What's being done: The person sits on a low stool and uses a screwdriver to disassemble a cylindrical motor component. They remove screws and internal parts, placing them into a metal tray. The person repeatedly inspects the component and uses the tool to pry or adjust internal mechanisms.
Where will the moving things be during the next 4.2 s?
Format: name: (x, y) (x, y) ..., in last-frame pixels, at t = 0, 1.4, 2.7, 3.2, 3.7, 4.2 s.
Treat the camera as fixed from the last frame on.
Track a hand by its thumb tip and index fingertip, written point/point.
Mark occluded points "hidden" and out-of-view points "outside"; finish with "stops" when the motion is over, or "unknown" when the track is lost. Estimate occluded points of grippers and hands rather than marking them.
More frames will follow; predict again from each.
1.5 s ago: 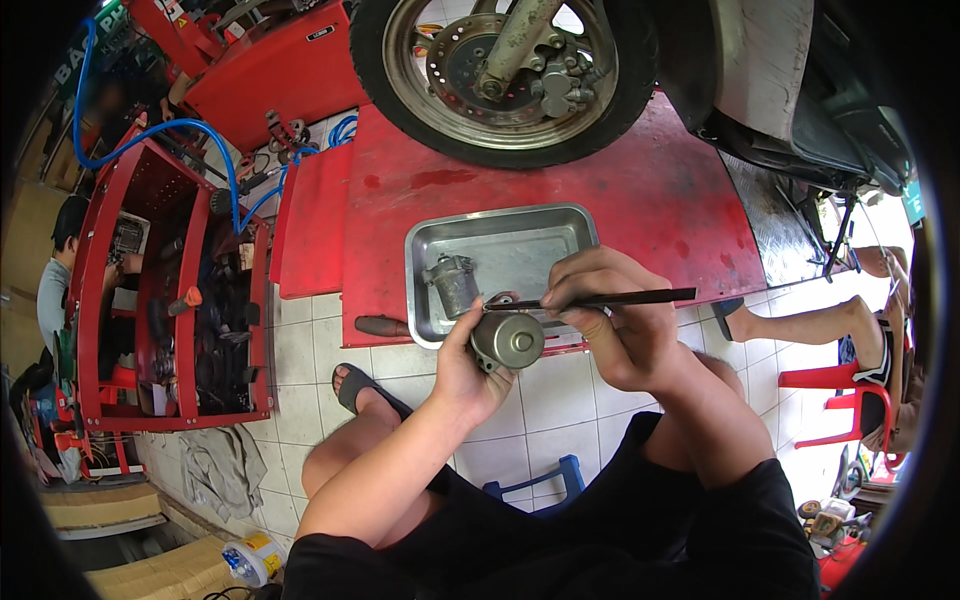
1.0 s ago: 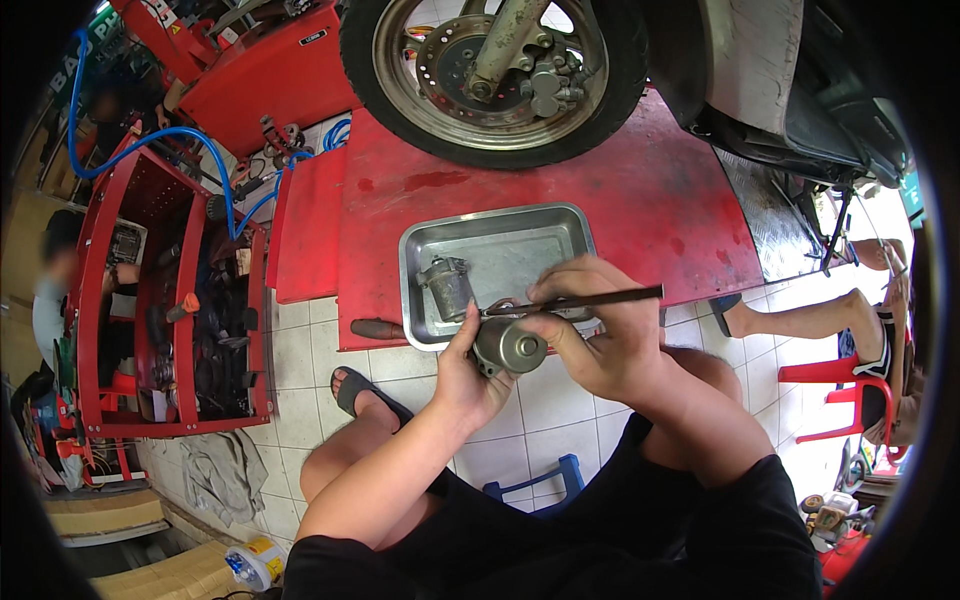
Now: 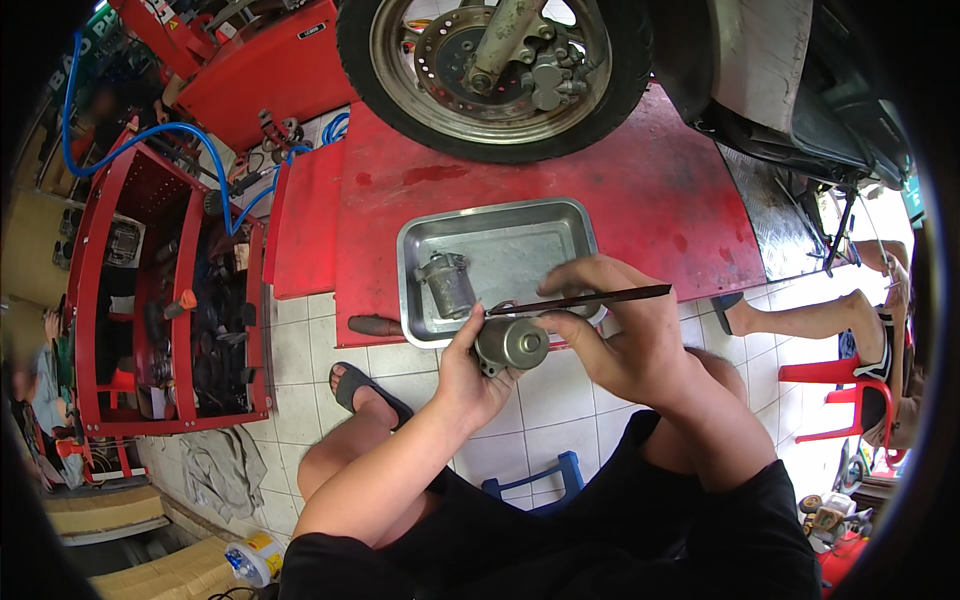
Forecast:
cylindrical metal starter motor: (511, 342) (509, 347) (487, 345) stops
long dark screwdriver: (582, 300) (581, 317) (545, 291) (543, 284) (537, 299) (535, 305)
left hand: (476, 308)/(511, 308) (468, 310)/(508, 313) (457, 314)/(487, 311) (466, 315)/(500, 312) (461, 310)/(491, 306) (464, 307)/(494, 299)
right hand: (567, 318)/(550, 285) (548, 325)/(539, 294) (529, 313)/(520, 279) (532, 304)/(523, 278) (521, 312)/(522, 272) (525, 322)/(526, 291)

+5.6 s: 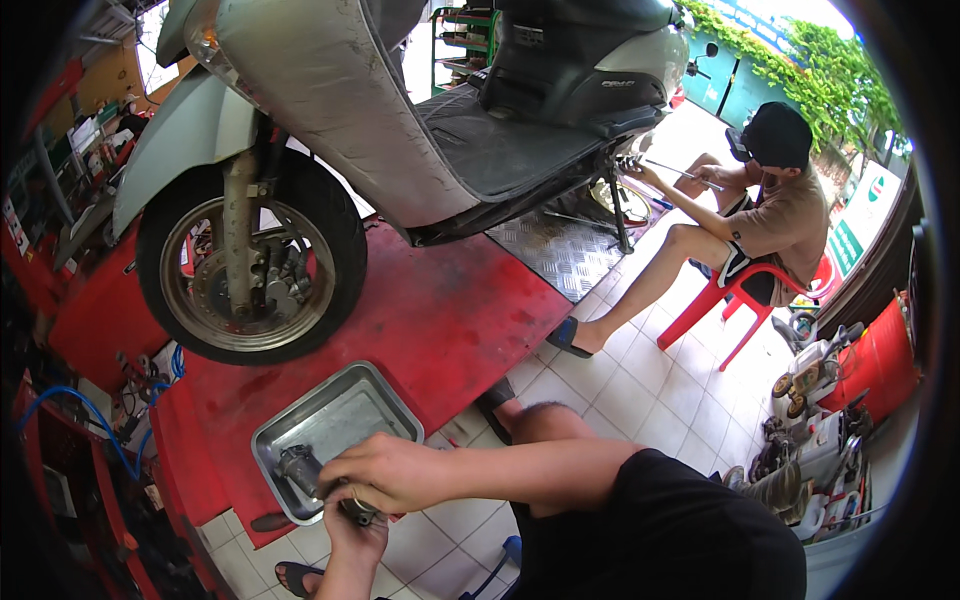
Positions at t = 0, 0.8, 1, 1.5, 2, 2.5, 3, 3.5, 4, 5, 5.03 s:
cylindrical metal starter motor: (357, 507) (335, 507) (335, 504) (324, 502) (327, 483) (322, 498) (298, 525) (304, 525) (303, 519) (314, 511) (314, 510)
long dark screwdriver: (342, 484) (358, 492) (366, 493) (366, 479) (361, 395) (379, 401) (409, 415) (404, 419) (399, 418) (348, 478) (348, 477)
left hand: (328, 480)/(350, 468) (297, 481)/(325, 470) (296, 480)/(321, 471) (280, 482)/(305, 473) (285, 467)/(311, 458) (286, 469)/(318, 455) (262, 486)/(293, 469) (264, 487)/(297, 471) (261, 488)/(292, 470) (279, 488)/(301, 466) (280, 488)/(303, 467)
right hand: (342, 498)/(326, 488) (345, 508)/(330, 497) (352, 512)/(336, 501) (336, 494)/(321, 489) (337, 402)/(333, 390) (354, 406)/(343, 395) (395, 435)/(389, 425) (405, 435)/(396, 431) (401, 439)/(392, 429) (348, 497)/(330, 486) (346, 498)/(330, 486)

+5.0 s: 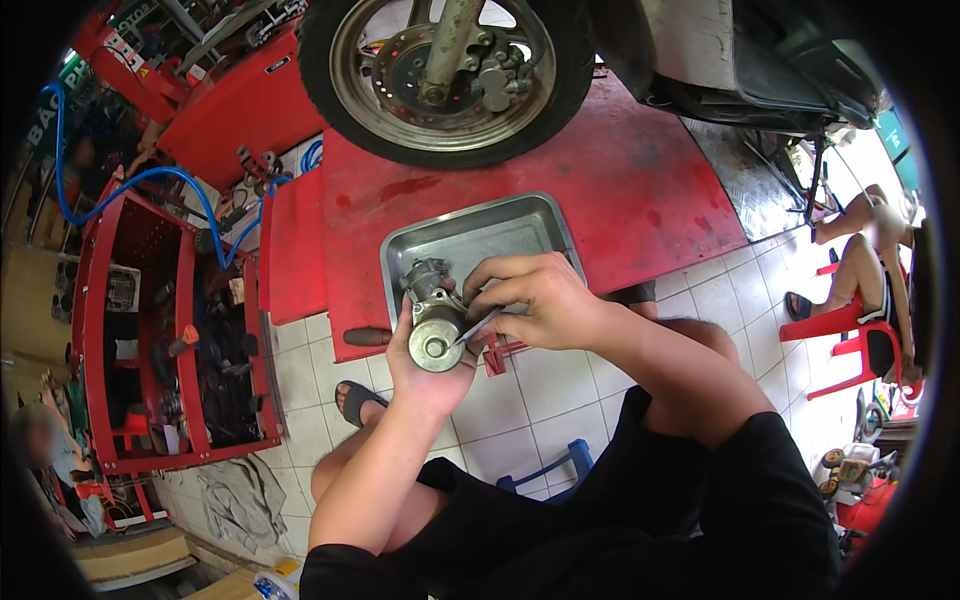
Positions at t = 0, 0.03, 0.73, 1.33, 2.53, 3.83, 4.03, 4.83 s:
cylindrical metal starter motor: (437, 336) (437, 336) (463, 332) (467, 348) (456, 345) (470, 360) (469, 361) (458, 344)
long dark screwdriver: (502, 309) (503, 309) (516, 320) (523, 327) (512, 333) (519, 328) (520, 329) (533, 329)
left hand: (405, 300)/(444, 281) (407, 300)/(446, 282) (423, 309)/(464, 296) (428, 310)/(471, 299) (425, 312)/(468, 301) (447, 313)/(495, 306) (445, 313)/(492, 306) (430, 310)/(476, 300)
right hand: (491, 332)/(479, 312) (489, 332)/(479, 312) (510, 343)/(496, 320) (516, 344)/(503, 328) (509, 347)/(496, 323) (524, 349)/(490, 310) (521, 347)/(486, 310) (516, 346)/(494, 322)

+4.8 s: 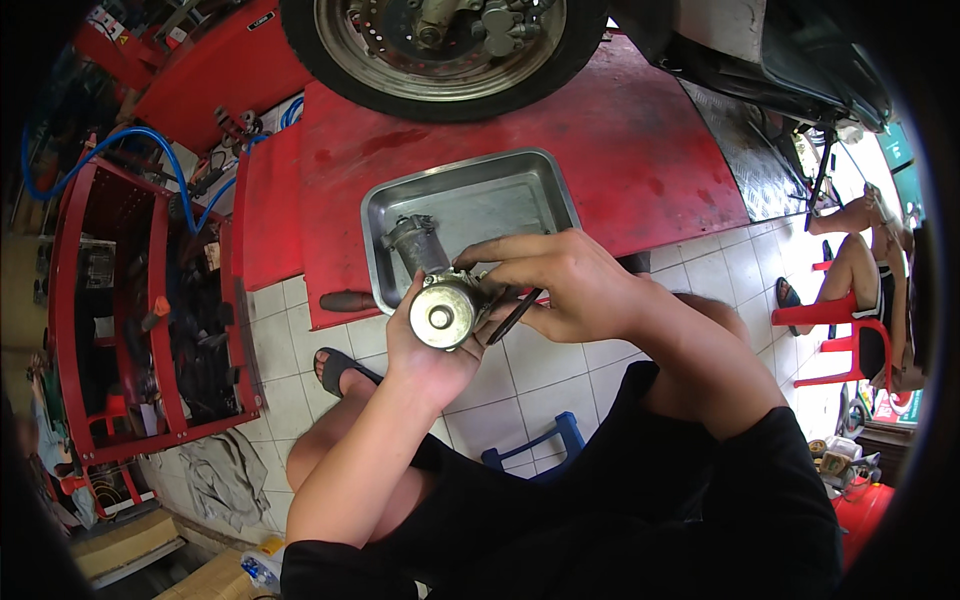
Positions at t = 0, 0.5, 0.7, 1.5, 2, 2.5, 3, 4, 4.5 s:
cylindrical metal starter motor: (446, 310) (453, 310) (451, 311) (447, 313) (443, 306) (454, 303) (455, 302) (468, 303) (465, 304)
long dark screwdriver: (533, 295) (523, 295) (519, 297) (505, 298) (591, 194) (582, 264) (582, 286) (558, 278) (554, 282)
right hand: (512, 315)/(489, 287) (519, 307)/(497, 289) (513, 307)/(497, 292) (501, 316)/(490, 297) (571, 223)/(559, 217) (551, 282)/(524, 276) (544, 302)/(522, 296) (519, 303)/(501, 267) (531, 292)/(502, 274)

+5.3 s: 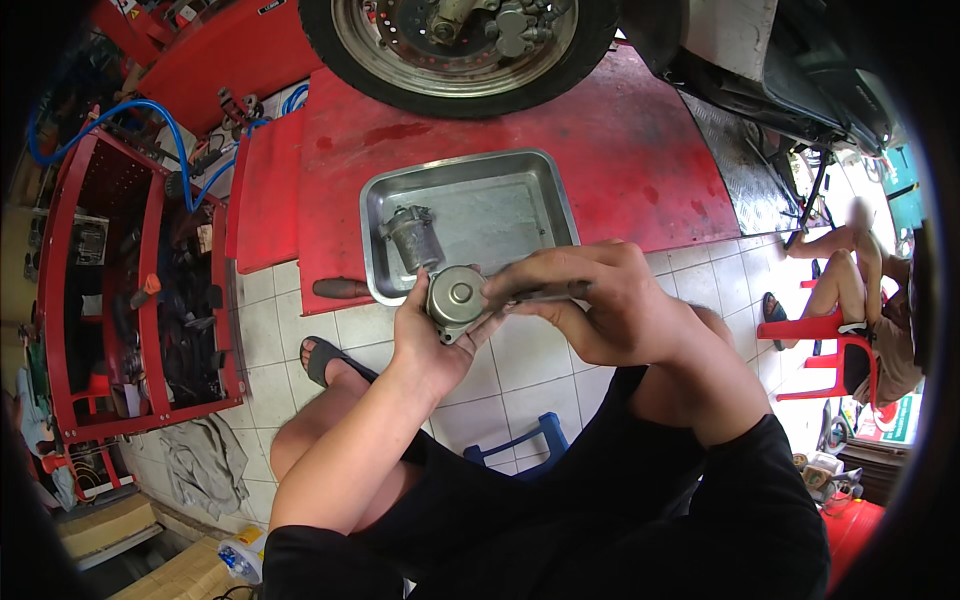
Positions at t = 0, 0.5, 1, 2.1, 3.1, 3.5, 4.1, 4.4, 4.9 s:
cylindrical metal starter motor: (456, 297) (459, 300) (458, 301) (460, 306) (458, 308) (451, 303) (416, 271) (416, 272) (396, 265)
long dark screwdriver: (542, 294) (569, 276) (555, 261) (581, 298) (576, 304) (571, 298) (576, 216) (558, 237) (556, 233)
left hand: (417, 273)/(474, 269) (416, 271)/(473, 270) (419, 270)/(475, 270) (418, 267)/(471, 270) (418, 269)/(469, 272) (408, 268)/(462, 266) (371, 250)/(430, 235) (372, 255)/(432, 238) (370, 256)/(415, 233)
right hand: (526, 310)/(500, 276) (549, 286)/(526, 243) (532, 275)/(511, 249) (535, 312)/(548, 275) (570, 315)/(533, 309) (538, 304)/(520, 297) (544, 211)/(537, 206) (551, 252)/(544, 243) (544, 257)/(545, 241)

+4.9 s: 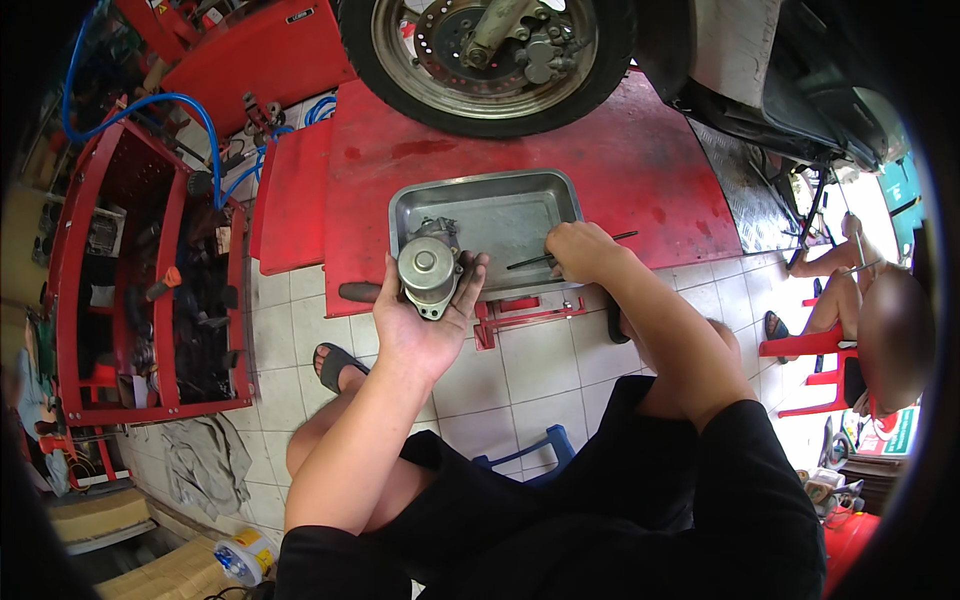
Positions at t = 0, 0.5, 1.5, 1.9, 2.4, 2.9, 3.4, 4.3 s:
cylindrical metal starter motor: (427, 270) (416, 267) (380, 253) (393, 310) (377, 327) (396, 255) (412, 255) (473, 254)
long dark screwdriver: (571, 249) (566, 244) (543, 218) (531, 209) (537, 203) (511, 203) (505, 259) (508, 290)
left hand: (403, 260)/(447, 241) (380, 252)/(434, 239) (363, 240)/(393, 225) (382, 296)/(411, 290) (375, 310)/(395, 296) (374, 246)/(408, 230) (368, 256)/(409, 225) (405, 250)/(453, 218)
right hand: (560, 272)/(561, 256) (556, 268)/(550, 250) (526, 234)/(522, 217) (518, 224)/(504, 200) (521, 221)/(515, 195) (487, 232)/(489, 217) (465, 275)/(467, 265) (461, 303)/(483, 289)

